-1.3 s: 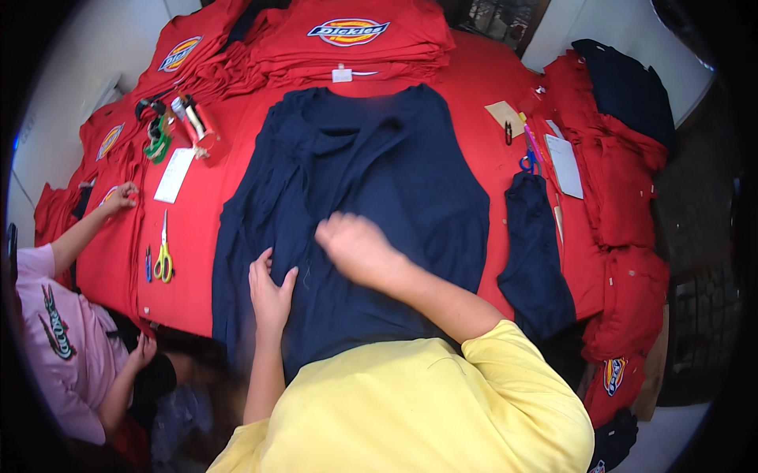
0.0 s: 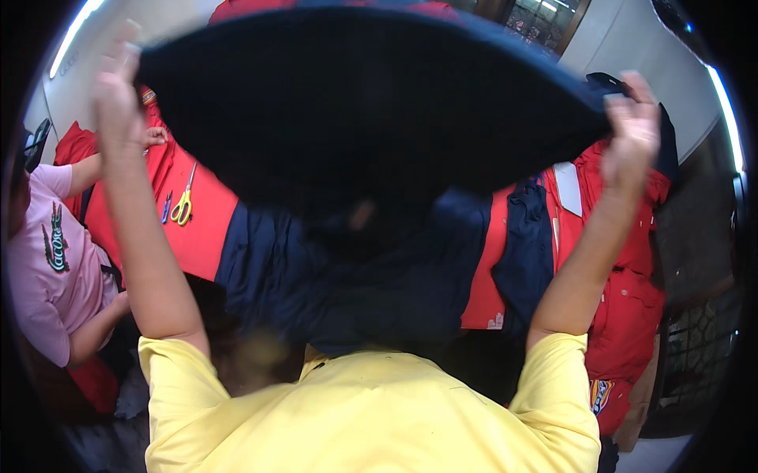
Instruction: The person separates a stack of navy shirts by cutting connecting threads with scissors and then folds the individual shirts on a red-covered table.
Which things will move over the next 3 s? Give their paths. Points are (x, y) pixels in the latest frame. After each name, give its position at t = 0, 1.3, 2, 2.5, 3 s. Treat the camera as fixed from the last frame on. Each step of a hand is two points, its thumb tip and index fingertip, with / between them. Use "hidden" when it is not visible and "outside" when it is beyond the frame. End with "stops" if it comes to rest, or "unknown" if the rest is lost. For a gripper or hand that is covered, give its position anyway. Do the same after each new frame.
navy shirt: (367, 148) (370, 184) (374, 181) (367, 170) (374, 162)
left hand: (180, 74)/(181, 66) (191, 43)/(207, 34) (249, 195)/(258, 184) (251, 178)/(258, 186) (344, 171)/(341, 168)
right hand: (601, 118)/(606, 99) (566, 103)/(551, 89) (482, 239)/(476, 221) (487, 198)/(488, 200) (398, 188)/(397, 184)

